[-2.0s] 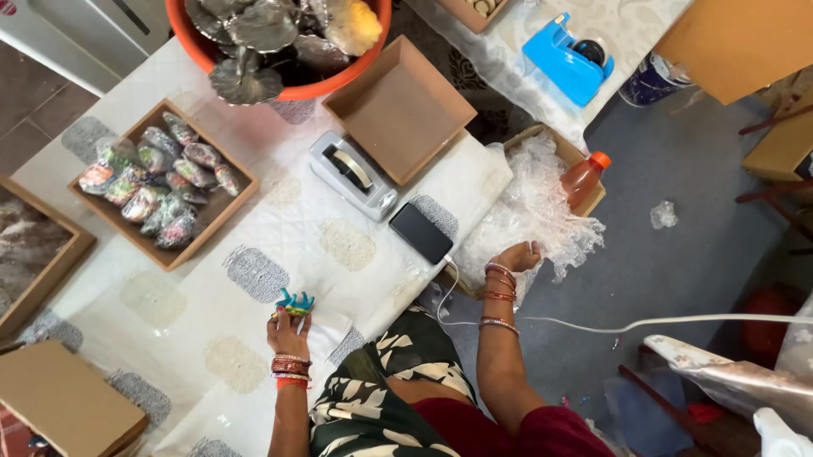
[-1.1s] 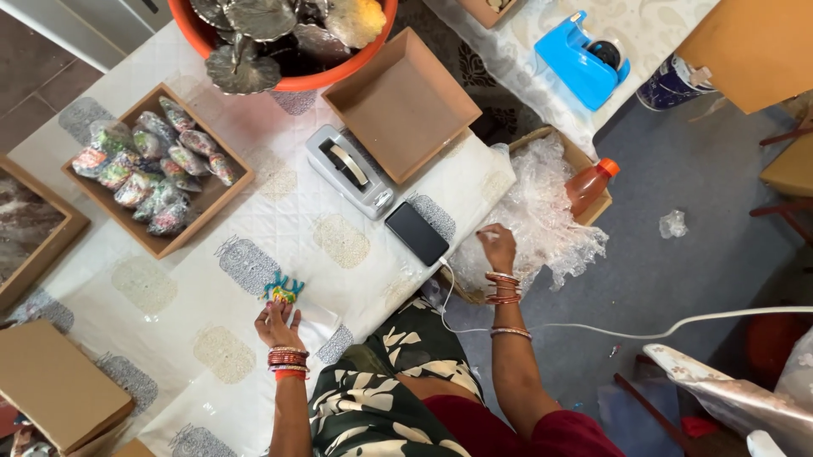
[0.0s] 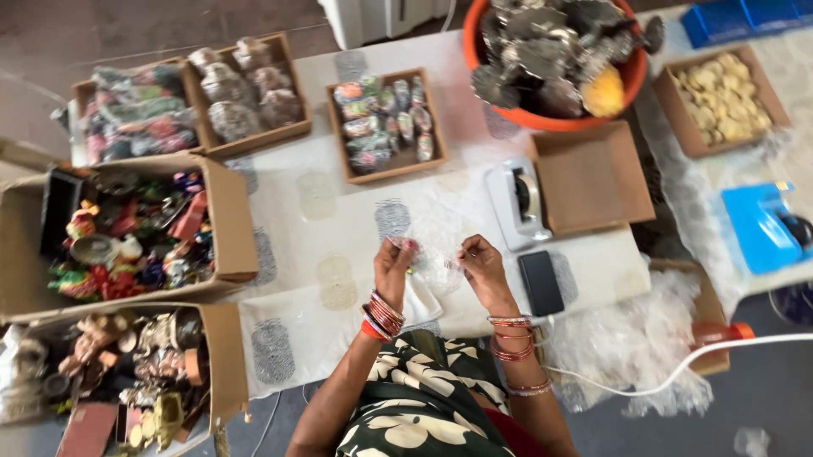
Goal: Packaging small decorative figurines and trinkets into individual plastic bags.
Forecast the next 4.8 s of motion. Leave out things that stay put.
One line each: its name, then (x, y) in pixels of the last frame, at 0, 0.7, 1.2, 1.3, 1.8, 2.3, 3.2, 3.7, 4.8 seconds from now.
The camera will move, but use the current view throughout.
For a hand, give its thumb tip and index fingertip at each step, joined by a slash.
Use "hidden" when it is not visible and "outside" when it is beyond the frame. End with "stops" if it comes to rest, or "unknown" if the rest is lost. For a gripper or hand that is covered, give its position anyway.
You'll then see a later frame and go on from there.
small blue painted elephant figurine: (414, 268) (414, 268) (414, 268) (414, 268) (414, 268) (414, 268) (414, 268) (445, 253) (443, 249)
small clear bubble wrap piece: (434, 256) (433, 243) (450, 248) (451, 242) (427, 243) (425, 246) (442, 245) stops
left hand: (414, 249)/(416, 246) (404, 226)/(411, 220) (434, 232)/(429, 219) (435, 232)/(429, 215) (414, 220)/(403, 220) (409, 245)/(401, 230) (440, 229)/(440, 212) (430, 238)/(426, 222) (427, 243)/(427, 223)
right hand: (458, 255)/(463, 249) (501, 269)/(484, 224) (429, 280)/(477, 219) (449, 257)/(475, 220) (444, 235)/(439, 235) (449, 249)/(450, 225) (453, 253)/(455, 246) (445, 259)/(448, 245) (441, 261)/(451, 250)

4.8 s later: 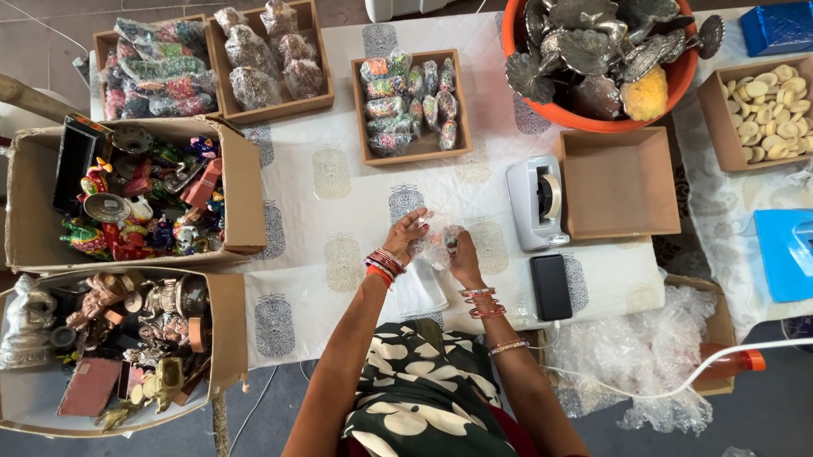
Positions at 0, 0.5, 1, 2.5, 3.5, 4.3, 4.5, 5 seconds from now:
small blue painted elephant figurine: (443, 241) hidden hidden (464, 240) (470, 267) (457, 258) (449, 262) (442, 263)
small clear bubble wrap piece: (437, 236) (443, 235) (443, 241) (464, 246) (454, 254) (445, 243) (442, 245) (434, 248)
left hand: (426, 230)/(425, 209) (432, 233)/(432, 209) (429, 244)/(426, 213) (452, 246)/(455, 244) (457, 266)/(426, 224) (446, 269)/(451, 248) (433, 261)/(442, 238) (435, 274)/(434, 241)
right hand: (440, 248)/(450, 238) (456, 232)/(459, 218) (459, 228)/(468, 217) (511, 242)/(494, 230) (477, 280)/(500, 240) (467, 236)/(479, 206) (468, 238)/(482, 195) (477, 254)/(476, 239)

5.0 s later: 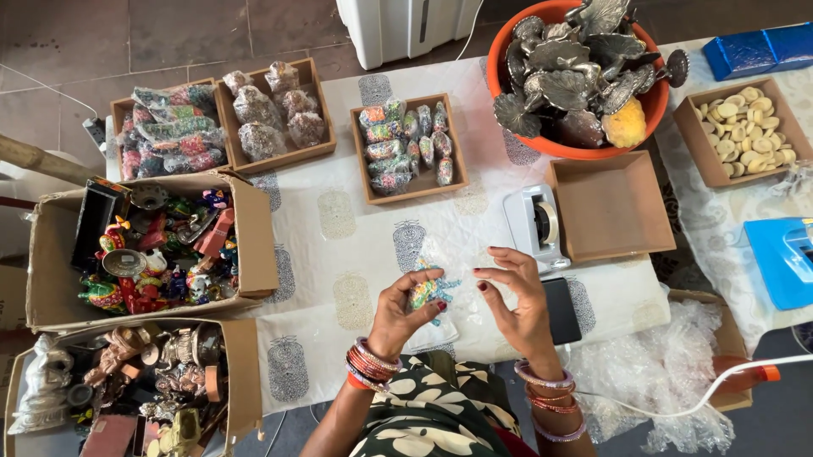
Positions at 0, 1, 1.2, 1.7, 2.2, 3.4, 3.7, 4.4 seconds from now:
small blue painted elephant figurine: (429, 293) (424, 301) (422, 301) (424, 298) (417, 297) (416, 299) (417, 299) (407, 292)
small clear bubble wrap piece: (438, 282) (436, 286) (436, 285) (435, 284) (429, 283) (433, 286) (432, 285) (421, 288)
left hand: (440, 307)/(438, 274) (441, 319)/(437, 285) (443, 319)/(437, 285) (440, 318)/(434, 283) (435, 318)/(424, 273) (433, 325)/(432, 275) (433, 320)/(433, 277) (418, 312)/(415, 265)
right hand: (478, 286)/(477, 272) (450, 297)/(472, 284) (464, 280)/(469, 276) (459, 285)/(464, 274) (466, 290)/(469, 283) (480, 278)/(481, 268) (487, 270)/(491, 262) (511, 258)/(510, 251)

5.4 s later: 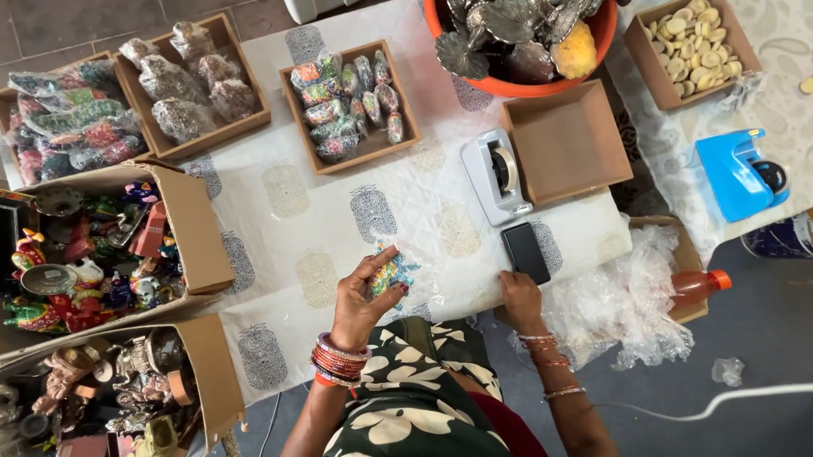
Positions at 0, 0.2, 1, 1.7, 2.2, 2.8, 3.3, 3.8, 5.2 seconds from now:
small blue painted elephant figurine: (390, 275) (389, 275) (398, 279) (400, 278) (386, 266) (393, 258) (402, 257) (407, 256) (400, 272)
small clear bubble wrap piece: (403, 273) (402, 273) (411, 275) (414, 270) (398, 260) (406, 257) (408, 254) (409, 253) (408, 265)
left hand: (403, 291)/(398, 254) (404, 291)/(399, 252) (415, 294)/(409, 251) (418, 296)/(416, 258) (415, 274)/(401, 241) (406, 278)/(398, 229) (422, 283)/(413, 229) (417, 287)/(411, 229) (398, 283)/(411, 239)
right hand: (501, 278)/(503, 275) (504, 296)/(501, 285) (475, 276)/(453, 239) (433, 256)/(436, 250) (428, 286)/(431, 258) (438, 280)/(444, 256) (435, 285)/(449, 264) (422, 288)/(431, 266) (454, 270)/(460, 244)

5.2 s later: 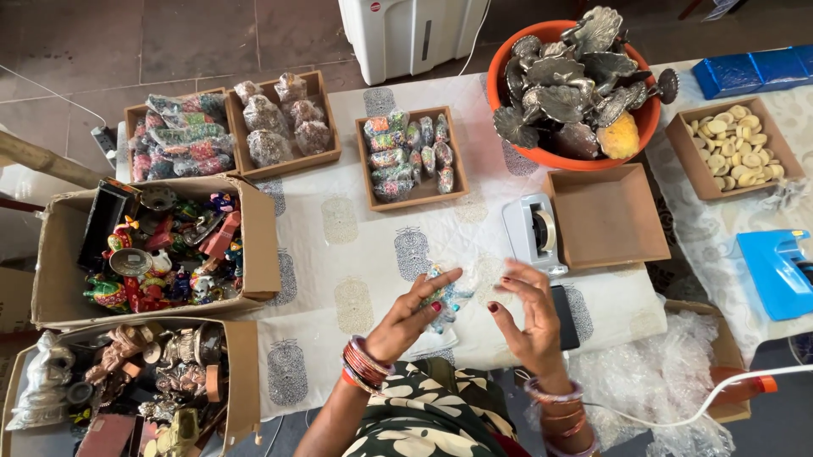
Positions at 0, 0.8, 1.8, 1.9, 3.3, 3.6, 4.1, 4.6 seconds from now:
small blue painted elephant figurine: (442, 300) (450, 314) (458, 321) (458, 320) (442, 308) (443, 318) (428, 307) (431, 310)
small clear bubble wrap piece: (451, 294) (465, 304) (465, 319) (465, 318) (447, 307) (449, 316) (433, 304) (435, 307)
left hand: (439, 310)/(457, 272) (448, 321)/(473, 305) (452, 333)/(478, 298) (453, 335)/(475, 296) (458, 325)/(444, 271) (457, 342)/(451, 285) (441, 326)/(431, 286) (444, 324)/(435, 285)
right hand: (492, 306)/(502, 283) (488, 318)/(495, 310) (495, 313)/(501, 309) (492, 316)/(495, 311) (562, 267)/(558, 264) (599, 274)/(594, 272) (580, 281)/(580, 271) (558, 272)/(557, 267)

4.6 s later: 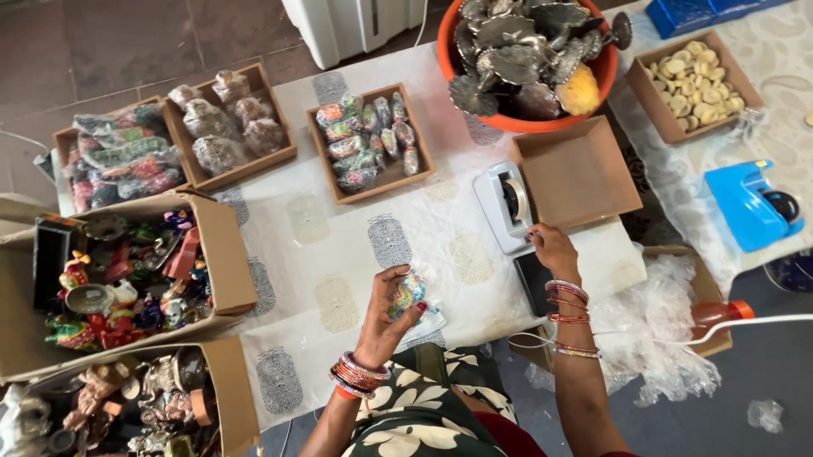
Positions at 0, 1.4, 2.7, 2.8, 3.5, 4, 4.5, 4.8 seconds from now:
small blue painted elephant figurine: (406, 296) (403, 286) (415, 290) (414, 289) (424, 288) stops
small clear bubble wrap piece: (410, 292) (407, 284) (419, 287) (418, 286) (426, 285) stops
strip of clear tape: hidden (527, 242) (522, 243) (508, 250) (439, 296) (436, 288) hidden hidden
left hand: (422, 308)/(408, 269) (417, 294)/(401, 261) (429, 299)/(414, 261) (431, 297)/(413, 261) (435, 296)/(426, 265) (427, 289)/(426, 263) stops
right hand: (533, 234)/(532, 230) (533, 246)/(528, 250) (521, 251)/(517, 253) (511, 256)/(507, 254) (454, 301)/(447, 295) (451, 298)/(445, 296) (444, 297)/(438, 291) (444, 297)/(437, 288)

